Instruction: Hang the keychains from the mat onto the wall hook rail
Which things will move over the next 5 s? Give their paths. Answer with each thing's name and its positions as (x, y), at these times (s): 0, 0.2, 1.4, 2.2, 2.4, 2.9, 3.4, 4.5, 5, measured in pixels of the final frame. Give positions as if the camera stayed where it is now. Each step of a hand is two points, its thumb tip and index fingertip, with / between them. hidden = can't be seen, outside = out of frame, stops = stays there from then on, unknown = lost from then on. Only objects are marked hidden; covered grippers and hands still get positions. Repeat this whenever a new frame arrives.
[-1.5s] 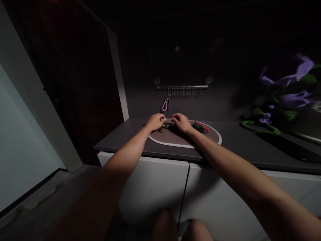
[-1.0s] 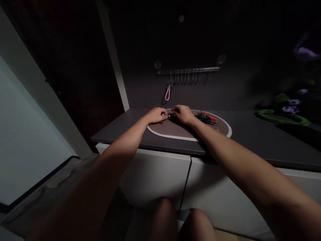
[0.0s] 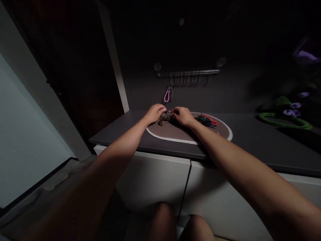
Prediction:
silver keychain with round tag: (168, 115) (167, 113) (167, 107) (174, 112) (175, 109) (178, 95) (175, 88) (176, 91) (174, 92)
right hand: (173, 113)/(170, 113) (172, 113)/(170, 112) (173, 108)/(171, 108) (176, 104)/(176, 107) (177, 103)/(177, 106) (178, 87)/(180, 90) (178, 82)/(177, 82) (176, 87)/(176, 86) (175, 91)/(176, 87)

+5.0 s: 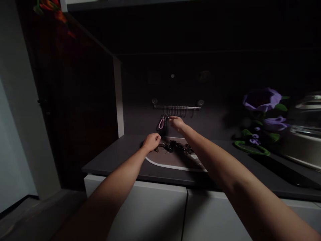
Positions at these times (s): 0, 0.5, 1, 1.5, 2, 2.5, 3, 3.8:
small metal keychain with keys: hidden hidden hidden (165, 145) (164, 140) (163, 139) (165, 141) (170, 137)
left hand: (160, 137)/(161, 140) (160, 140)/(163, 140) (161, 144)/(164, 142) (161, 142)/(162, 142) (162, 138)/(162, 137) stops
right hand: (168, 121)/(168, 117) (169, 137)/(168, 136) (170, 142)/(166, 141) (170, 140)/(167, 139) (169, 140)/(165, 139) (164, 139)/(164, 137) (165, 138)/(165, 138) (170, 132)/(172, 134)

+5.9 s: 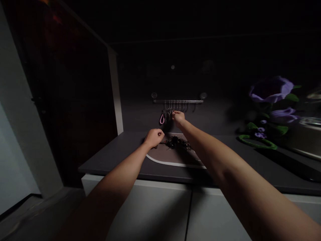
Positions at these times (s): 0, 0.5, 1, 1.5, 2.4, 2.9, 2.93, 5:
keychain with black-headed key: hidden hidden (172, 142) (171, 143) (169, 134) (169, 134) (169, 134) (176, 112)
left hand: (163, 134)/(164, 136) (164, 137)/(165, 139) (168, 144)/(171, 142) (168, 141)/(171, 142) (167, 133)/(168, 134) (166, 132)/(168, 131) (166, 132)/(168, 131) (167, 135)/(168, 138)
right hand: (172, 113)/(171, 111) (172, 122)/(171, 120) (176, 137)/(172, 136) (175, 138)/(171, 137) (171, 131)/(171, 133) (171, 135)/(171, 131) (171, 135)/(171, 131) (176, 107)/(175, 108)

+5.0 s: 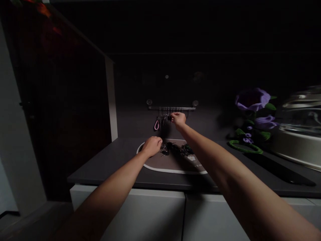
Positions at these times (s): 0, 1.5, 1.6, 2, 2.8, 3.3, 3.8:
left hand: (161, 141)/(162, 144) (161, 141)/(162, 143) (162, 141)/(163, 143) (165, 146)/(167, 146) (164, 149)/(165, 150) (164, 145)/(164, 146) (165, 142)/(165, 142)

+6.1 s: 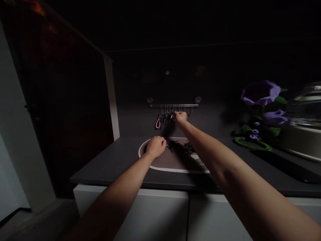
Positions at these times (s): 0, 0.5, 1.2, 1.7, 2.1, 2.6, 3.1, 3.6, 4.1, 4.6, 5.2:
left hand: (165, 141)/(165, 144) (164, 141)/(163, 144) (161, 139)/(161, 142) (162, 139)/(162, 143) (162, 141)/(162, 143) (163, 146)/(163, 145) (161, 145)/(162, 147) (159, 141)/(160, 142) (161, 136)/(163, 138) (163, 136)/(164, 138) (164, 137)/(163, 140)

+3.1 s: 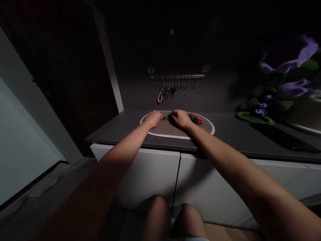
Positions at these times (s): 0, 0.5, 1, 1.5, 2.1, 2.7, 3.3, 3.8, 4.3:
keychain with brown strap: (166, 117) (165, 116) (165, 112) (165, 112) (167, 113) (169, 114) (170, 110) (174, 99) (177, 94)
left hand: (162, 117)/(163, 119) (160, 113)/(162, 115) (162, 108)/(164, 110) (163, 108)/(164, 110) (164, 109)/(164, 112) (167, 110)/(168, 113) (167, 107)/(168, 108) (165, 108)/(167, 110) (165, 110)/(166, 114)
right hand: (172, 115)/(169, 114) (173, 115)/(170, 115) (168, 116)/(168, 112) (169, 113)/(168, 113) (171, 109)/(169, 110) (170, 109)/(170, 110) (171, 107)/(172, 108) (179, 91)/(181, 95) (182, 83)/(181, 85)

